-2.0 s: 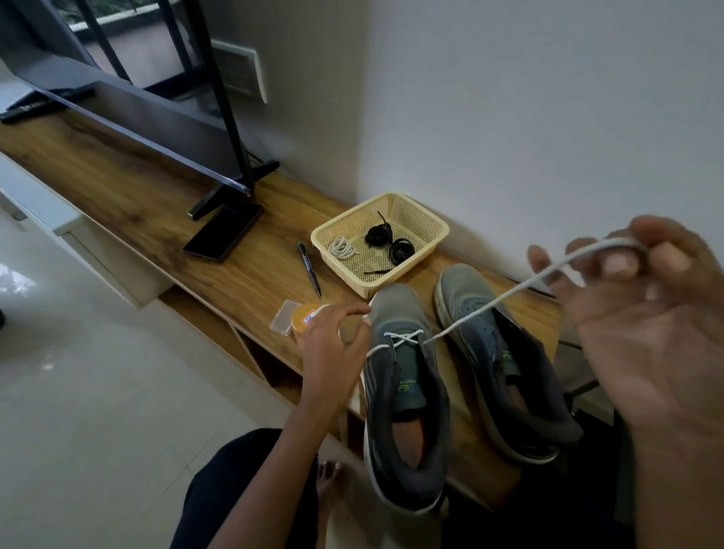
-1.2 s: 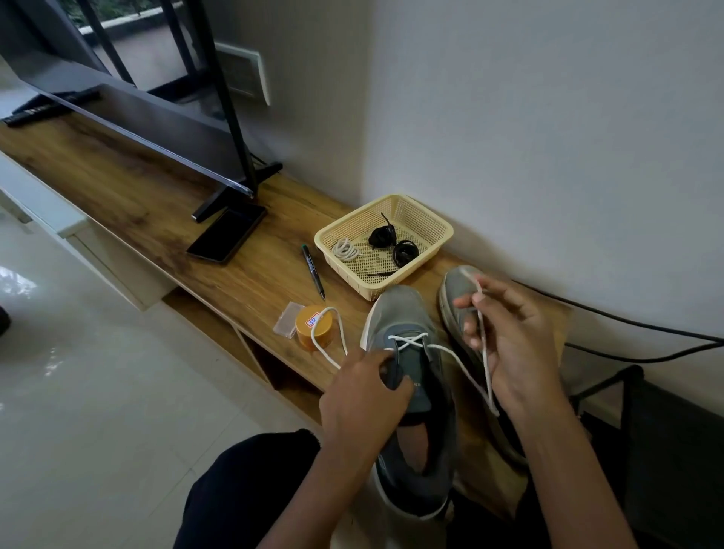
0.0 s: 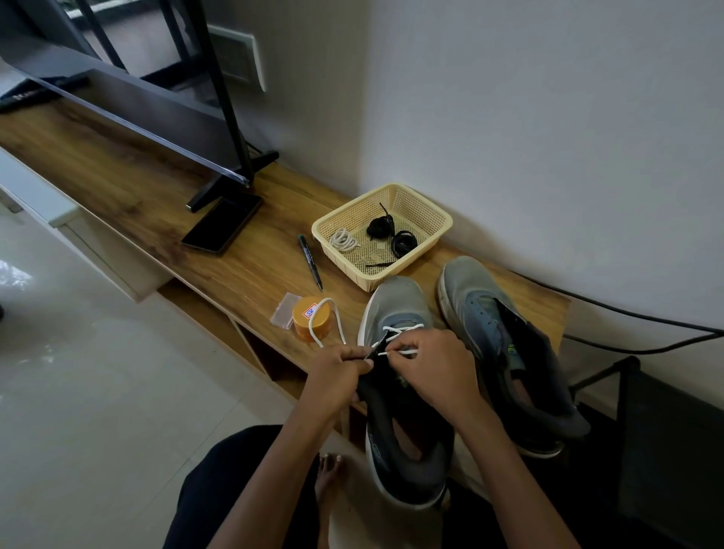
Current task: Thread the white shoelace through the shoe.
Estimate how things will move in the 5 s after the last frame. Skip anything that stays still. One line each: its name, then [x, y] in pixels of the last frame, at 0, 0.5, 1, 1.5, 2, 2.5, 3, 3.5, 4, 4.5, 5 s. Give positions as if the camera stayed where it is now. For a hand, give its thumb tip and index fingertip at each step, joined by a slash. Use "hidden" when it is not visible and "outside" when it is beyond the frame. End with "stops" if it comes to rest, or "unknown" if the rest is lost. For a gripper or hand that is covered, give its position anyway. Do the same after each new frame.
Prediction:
white shoelace: [398, 340] [398, 336] [398, 333] [402, 338] [393, 343] [402, 341] [393, 341] [387, 339] [397, 338] [391, 337] [383, 329]
left hand: [369, 360]/[382, 353] [375, 356]/[387, 349] [363, 345]/[392, 342] [384, 346]/[388, 340] [335, 325]/[341, 324] [385, 346]/[389, 339] [350, 330]/[350, 305] [348, 324]/[346, 325] [384, 344]/[379, 348] [365, 327]/[375, 324] [314, 253]/[324, 244]
right hand: [389, 341]/[382, 336] [382, 343]/[387, 343] [386, 335]/[390, 340] [401, 347]/[401, 317] [422, 375]/[435, 368] [419, 371]/[431, 366] [423, 369]/[432, 368] [425, 365]/[434, 364] stops

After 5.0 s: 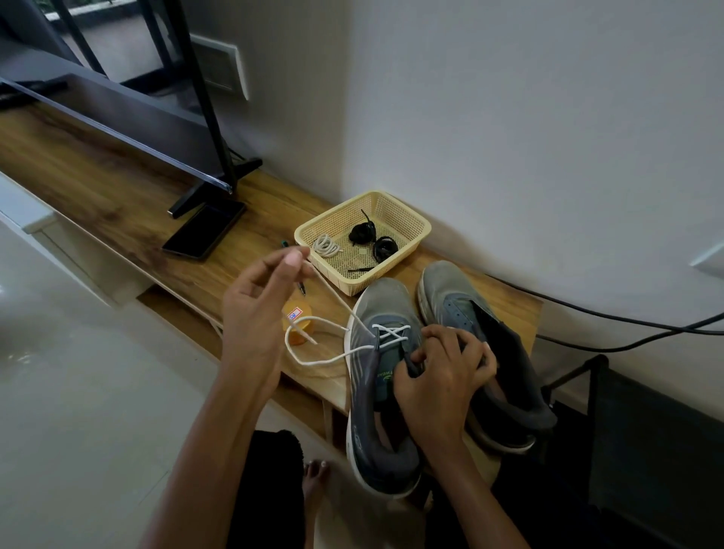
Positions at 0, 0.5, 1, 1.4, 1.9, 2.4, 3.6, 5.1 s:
white shoelace: [362, 329] [351, 318] [390, 332] [402, 332] [402, 333] [400, 332] [390, 334] [395, 336]
left hand: [295, 257]/[305, 249] [222, 206]/[241, 186] [390, 326]/[392, 304] [402, 335]/[399, 339] [404, 347]/[402, 352] [402, 337]/[399, 346] [390, 352]/[377, 309] [383, 350]/[362, 305]
right hand: [407, 362]/[416, 360] [405, 365]/[415, 364] [406, 358]/[406, 347] [417, 345]/[407, 341] [419, 348]/[410, 341] [411, 349]/[406, 340] [450, 312]/[444, 320] [442, 344]/[445, 344]

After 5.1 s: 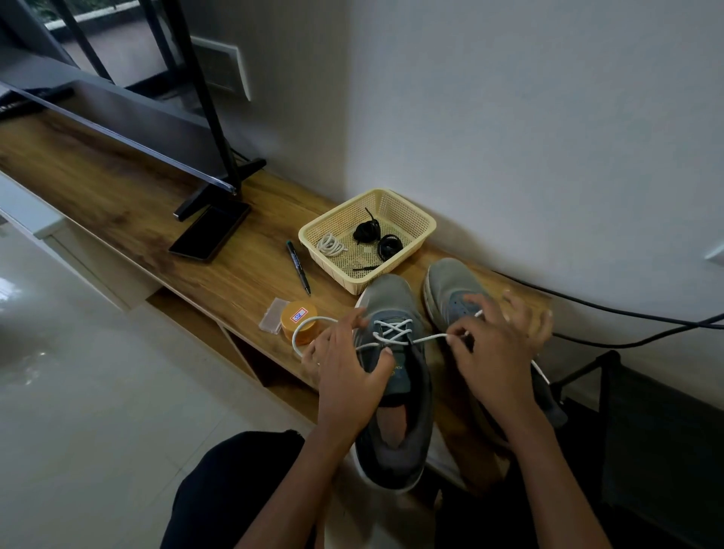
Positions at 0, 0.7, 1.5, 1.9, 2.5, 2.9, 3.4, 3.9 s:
white shoelace: [400, 335] [394, 334] [395, 336] [426, 341] [400, 341] [382, 336] [383, 333] [386, 331]
left hand: [388, 349]/[367, 305] [364, 342]/[367, 345] [310, 324]/[318, 324] [408, 364]/[387, 345] [354, 348]/[366, 343] [350, 351]/[362, 351] [353, 352]/[366, 348] [361, 346]/[368, 346]
right hand: [449, 343]/[452, 342] [420, 349]/[423, 347] [462, 324]/[468, 318] [545, 291]/[531, 286] [436, 314]/[434, 310] [377, 348]/[375, 345] [373, 354]/[373, 352] [379, 356]/[378, 349]

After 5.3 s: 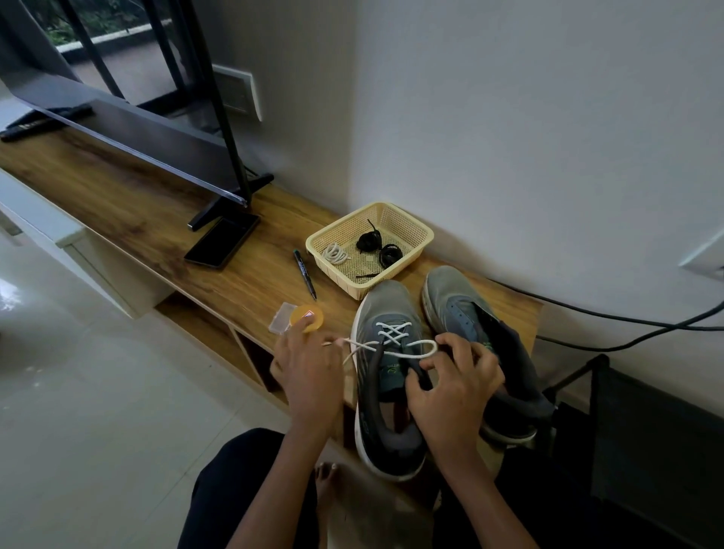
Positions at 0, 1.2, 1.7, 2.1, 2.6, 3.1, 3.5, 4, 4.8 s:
white shoelace: [390, 344] [387, 338] [387, 340] [371, 342] [369, 342] [378, 342] [396, 335] [401, 333] [400, 330]
left hand: [335, 339]/[338, 336] [352, 346]/[353, 344] [354, 347]/[351, 354] [300, 331]/[305, 326] [231, 286]/[240, 268] [334, 293]/[344, 283] [395, 339]/[397, 336] [399, 359]/[398, 358] [398, 344]/[400, 353]
right hand: [414, 372]/[426, 367] [418, 368]/[430, 365] [416, 368]/[429, 366] [417, 365]/[429, 364] [418, 372]/[430, 365] [416, 354]/[413, 352] [420, 355]/[408, 352] [420, 354]/[411, 351] [410, 356]/[408, 344]

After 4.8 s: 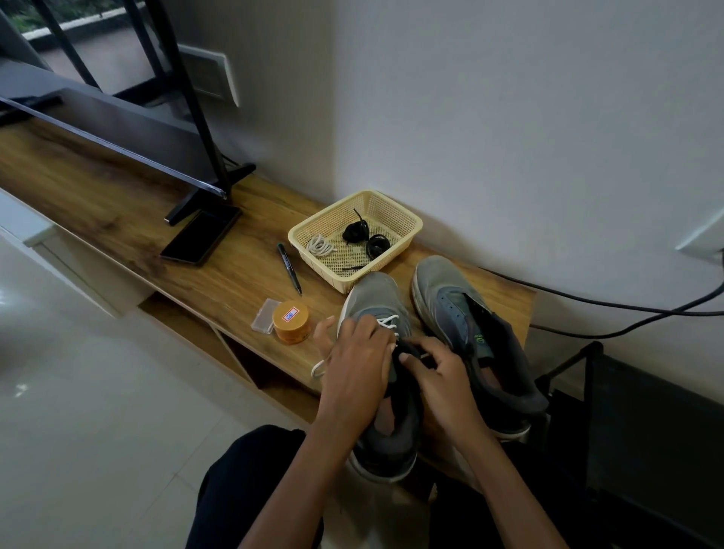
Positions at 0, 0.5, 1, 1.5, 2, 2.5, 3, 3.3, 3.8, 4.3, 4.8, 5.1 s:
white shoelace: [388, 325] [387, 327] [385, 326] [382, 334] [376, 332] [387, 334] [386, 332] [379, 332] [379, 333] [378, 340] [375, 332] [357, 327]
left hand: [386, 340]/[388, 349] [388, 341]/[391, 346] [390, 340]/[389, 339] [388, 347]/[373, 314] [374, 359]/[322, 317] [374, 358]/[357, 334] [373, 356]/[360, 340] [353, 337]/[358, 338] [342, 343]/[345, 341] [326, 344]/[334, 333] [362, 363]/[356, 351] [370, 365]/[358, 346]
right hand: [399, 352]/[396, 340] [399, 350]/[393, 342] [409, 342]/[398, 345] [430, 325]/[422, 330] [410, 353]/[405, 338] [460, 337]/[460, 312] [462, 336]/[462, 333] [420, 346]/[415, 333] [427, 344]/[424, 346] [437, 358]/[432, 353] [415, 349]/[398, 345] [364, 316]/[358, 308]

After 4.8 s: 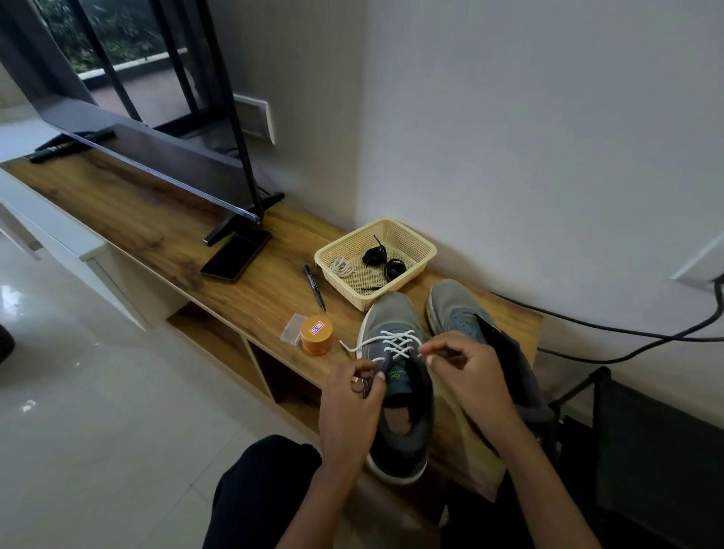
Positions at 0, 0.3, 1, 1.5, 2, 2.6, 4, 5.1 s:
white shoelace: [396, 343] [377, 341] [408, 347] [393, 348] [391, 346] [392, 343] [392, 344] [390, 354]
left hand: [383, 372]/[378, 360] [390, 374]/[379, 356] [379, 367]/[377, 356] [365, 369]/[368, 361] [365, 368]/[370, 362] [370, 369]/[370, 359] [374, 357]/[380, 360] [329, 354]/[329, 346]
right hand: [431, 360]/[417, 354] [385, 330]/[379, 323] [453, 308]/[447, 303] [396, 358]/[388, 352] [385, 370]/[387, 369] [384, 365]/[384, 375] [386, 367]/[384, 358] [420, 395]/[443, 383]

